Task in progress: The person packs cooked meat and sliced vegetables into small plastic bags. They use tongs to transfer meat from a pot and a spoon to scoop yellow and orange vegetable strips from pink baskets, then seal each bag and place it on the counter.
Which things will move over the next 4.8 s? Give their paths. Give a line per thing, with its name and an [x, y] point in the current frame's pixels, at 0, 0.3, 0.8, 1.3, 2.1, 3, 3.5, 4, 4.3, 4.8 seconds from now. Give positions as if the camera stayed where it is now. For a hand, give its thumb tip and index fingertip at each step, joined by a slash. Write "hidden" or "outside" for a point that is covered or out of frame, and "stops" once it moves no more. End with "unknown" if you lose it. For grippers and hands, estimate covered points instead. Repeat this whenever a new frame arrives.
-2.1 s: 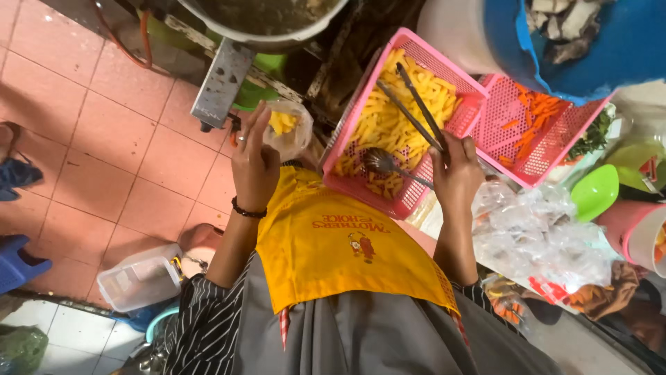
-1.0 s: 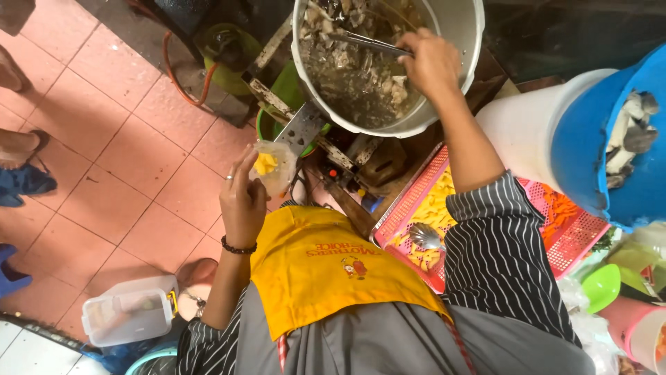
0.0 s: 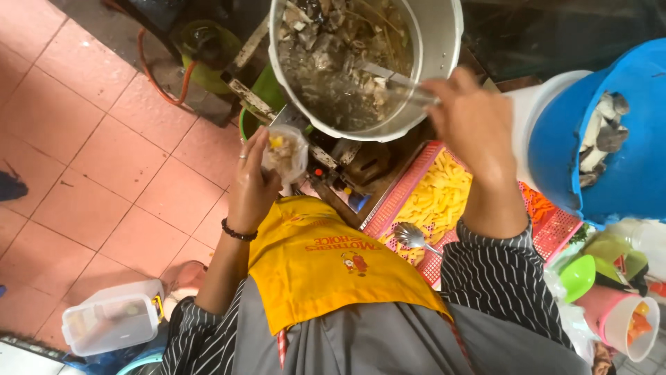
metal tongs: [395, 81] [411, 89] [414, 77] [397, 63] [407, 66] [414, 52] [418, 43] [390, 80] [377, 79] [408, 100]
clear plastic bag with meat and vegetables: [284, 153] [274, 155] [274, 155] [274, 156] [274, 149] [270, 164] [304, 136] [352, 80] [346, 95] [349, 104]
large pale chunk of cooked meat: [377, 92] [377, 92] [370, 83] [369, 78] [375, 85] [365, 83] [382, 10] [354, 47] [343, 91] [338, 98]
left hand: [269, 175]/[267, 135] [261, 175]/[258, 134] [259, 175]/[257, 136] [262, 176]/[259, 137] [257, 170]/[256, 129] [245, 188]/[255, 144] [283, 158]/[280, 102] [334, 90]/[321, 30] [328, 107]/[336, 54] [318, 121]/[347, 70]
right hand: [433, 102]/[427, 82] [449, 86]/[448, 87] [455, 74]/[448, 71] [434, 54]/[431, 55] [450, 68]/[445, 56] [422, 53]/[416, 55] [436, 77]/[439, 64] [395, 113]/[407, 105] [439, 104]/[432, 98] [503, 128]/[491, 101]

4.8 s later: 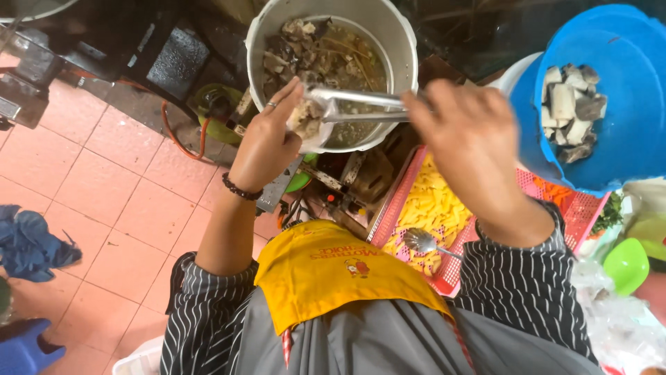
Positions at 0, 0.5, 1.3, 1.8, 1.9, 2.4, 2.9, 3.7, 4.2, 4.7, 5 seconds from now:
metal tongs: [362, 106] [454, 194] stops
metal serving spoon: [434, 247] [434, 247] [434, 247] [434, 247] [434, 247] [434, 247] [478, 237] [549, 220] [532, 179] [548, 202] [551, 216]
clear plastic bag with meat and vegetables: [310, 118] [307, 112] [474, 162] [604, 231] [641, 252] [549, 248] [514, 253] [507, 227] [506, 244] [498, 240] [503, 248]
large pale chunk of cooked meat: [306, 117] [299, 118] [440, 174] [558, 236] [592, 251] hidden hidden [474, 212] [473, 230] [475, 228] [484, 239]
spoonful of carrot strips: hidden hidden hidden hidden hidden hidden hidden hidden hidden [550, 185] [556, 199]
left hand: [287, 136]/[301, 90] [279, 132]/[298, 80] [449, 166]/[465, 121] [591, 222]/[611, 194] [635, 244]/[661, 217] [514, 233]/[539, 209] [458, 227]/[474, 213] [489, 240]/[507, 201] [488, 255]/[504, 217] [480, 251]/[496, 216] [488, 258]/[506, 222]
right hand: [432, 108]/[412, 88] [478, 220]/[481, 206] [497, 232]/[508, 216] [563, 302]/[575, 289] [580, 295]/[576, 284] [577, 276]/[570, 233] [567, 286]/[566, 247] [557, 239]/[554, 238] [541, 190]/[536, 187] [551, 226]/[551, 218] [555, 240]/[555, 233]

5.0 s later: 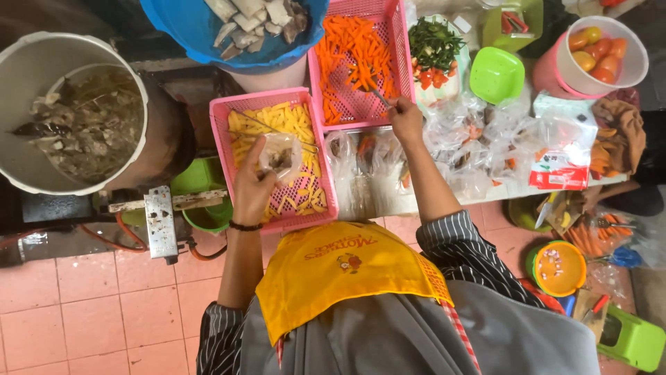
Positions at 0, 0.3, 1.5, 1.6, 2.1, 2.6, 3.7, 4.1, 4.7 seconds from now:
metal serving spoon: [375, 92] [361, 110] [455, 103] [445, 104] [452, 102] [463, 100] [483, 84] [458, 118] [485, 98]
clear plastic bag with meat and vegetables: [279, 157] [280, 159] [360, 136] [383, 126] [425, 123] [420, 130] [425, 130] [412, 130] [406, 184]
spoonful of carrot strips: [361, 76] [343, 94] [352, 138] [373, 129] [413, 127] [408, 135] [413, 136] [404, 134] [397, 189]
spoonful of diced tomato: hidden hidden hidden hidden hidden [449, 86] [470, 63] [430, 116] hidden
left hand: [271, 175]/[260, 136] [278, 175]/[265, 137] [336, 164]/[324, 119] [359, 154]/[344, 109] [399, 151]/[392, 108] [393, 161]/[386, 120] [400, 159]/[392, 120] [394, 157]/[382, 119] [374, 203]/[385, 174]
right hand: [390, 109]/[387, 103] [388, 128]/[380, 120] [473, 109]/[466, 107] [461, 109]/[454, 108] [469, 116]/[463, 110] [482, 110]/[475, 107] [502, 101]/[496, 93] [499, 125]/[485, 121] [503, 117]/[497, 107]

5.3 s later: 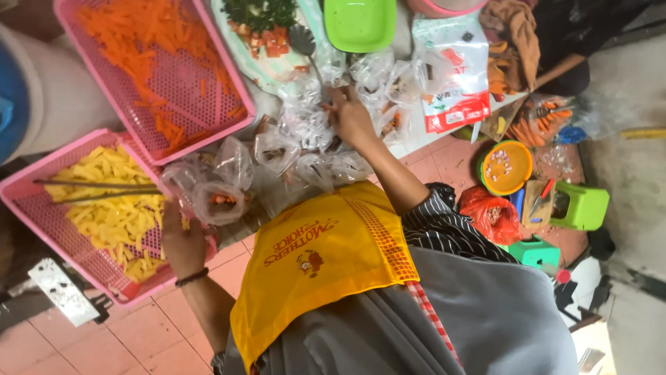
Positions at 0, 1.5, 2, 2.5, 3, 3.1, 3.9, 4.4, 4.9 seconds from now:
empty clear plastic bag: hidden hidden [459, 81] [317, 137] [295, 165] [292, 164] [306, 162] [287, 210] [232, 212]
left hand: [195, 221]/[177, 195] [300, 214]/[307, 182] [320, 194]/[326, 155] [309, 173]/[311, 165] [299, 173]/[270, 151] [302, 173]/[280, 147] [276, 187]/[276, 188] [269, 244]/[280, 243] [233, 245]/[209, 197]
right hand: [328, 112]/[326, 91] [456, 92]/[461, 91] [483, 85]/[482, 82] [335, 144]/[348, 127] [326, 152]/[321, 148] [325, 152]/[320, 145] [329, 157]/[321, 146] [310, 182]/[292, 178] [262, 217]/[246, 193]

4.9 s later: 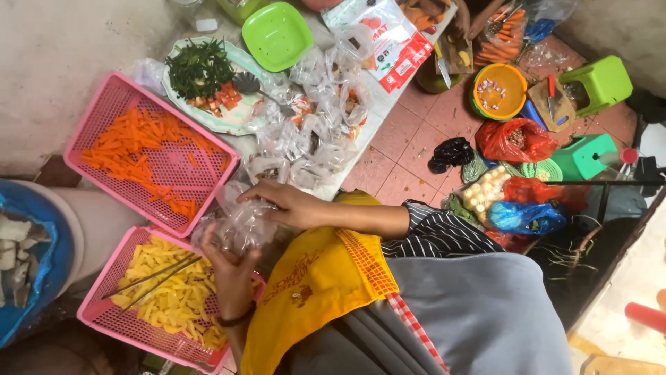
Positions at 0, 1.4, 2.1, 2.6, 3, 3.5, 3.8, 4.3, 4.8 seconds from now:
empty clear plastic bag: [241, 222] [247, 239] [271, 243] [275, 232] [279, 223] [283, 212] [287, 212] [285, 214] [282, 217]
left hand: [258, 252]/[218, 220] [249, 256]/[235, 230] [279, 252]/[268, 237] [276, 252]/[289, 249] [281, 250]/[284, 226] [289, 249]/[277, 217] [292, 251]/[281, 217] [291, 241]/[284, 214] [282, 244]/[284, 218]
right hand: [267, 214]/[242, 199] [259, 256]/[258, 248] [288, 271]/[296, 272] [299, 260]/[306, 263] [301, 257]/[306, 259] [282, 227]/[271, 223] [286, 228]/[275, 226] [290, 228]/[280, 222] [282, 237]/[284, 215]

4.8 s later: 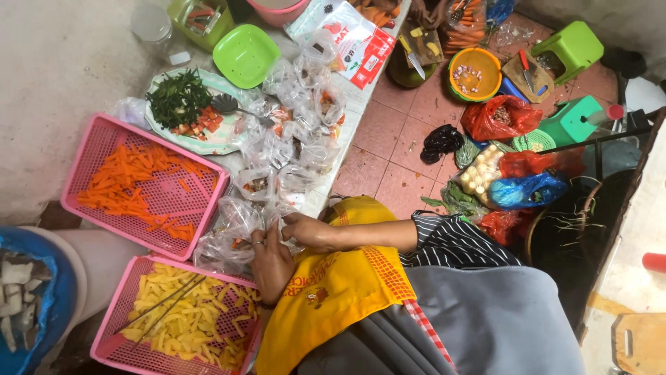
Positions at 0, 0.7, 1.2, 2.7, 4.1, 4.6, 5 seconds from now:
metal serving spoon: [241, 111] [241, 111] hidden [241, 96] [210, 131] [214, 130] [175, 185]
empty clear plastic bag: [276, 220] [260, 274] outside outside [164, 316] [175, 308] [192, 278]
spoonful of diced tomato: hidden hidden hidden hidden hidden [189, 122] [137, 193]
left hand: [279, 245]/[277, 219] [263, 303]/[262, 277] outside outside [165, 343]/[149, 329] [172, 337]/[167, 324] [185, 298]/[172, 278]
right hand: [278, 238]/[278, 219] [259, 283]/[262, 268] [255, 300]/[238, 299] [259, 97]/[264, 95] [230, 134]/[230, 130] [239, 135]/[236, 129] [210, 179]/[198, 176]

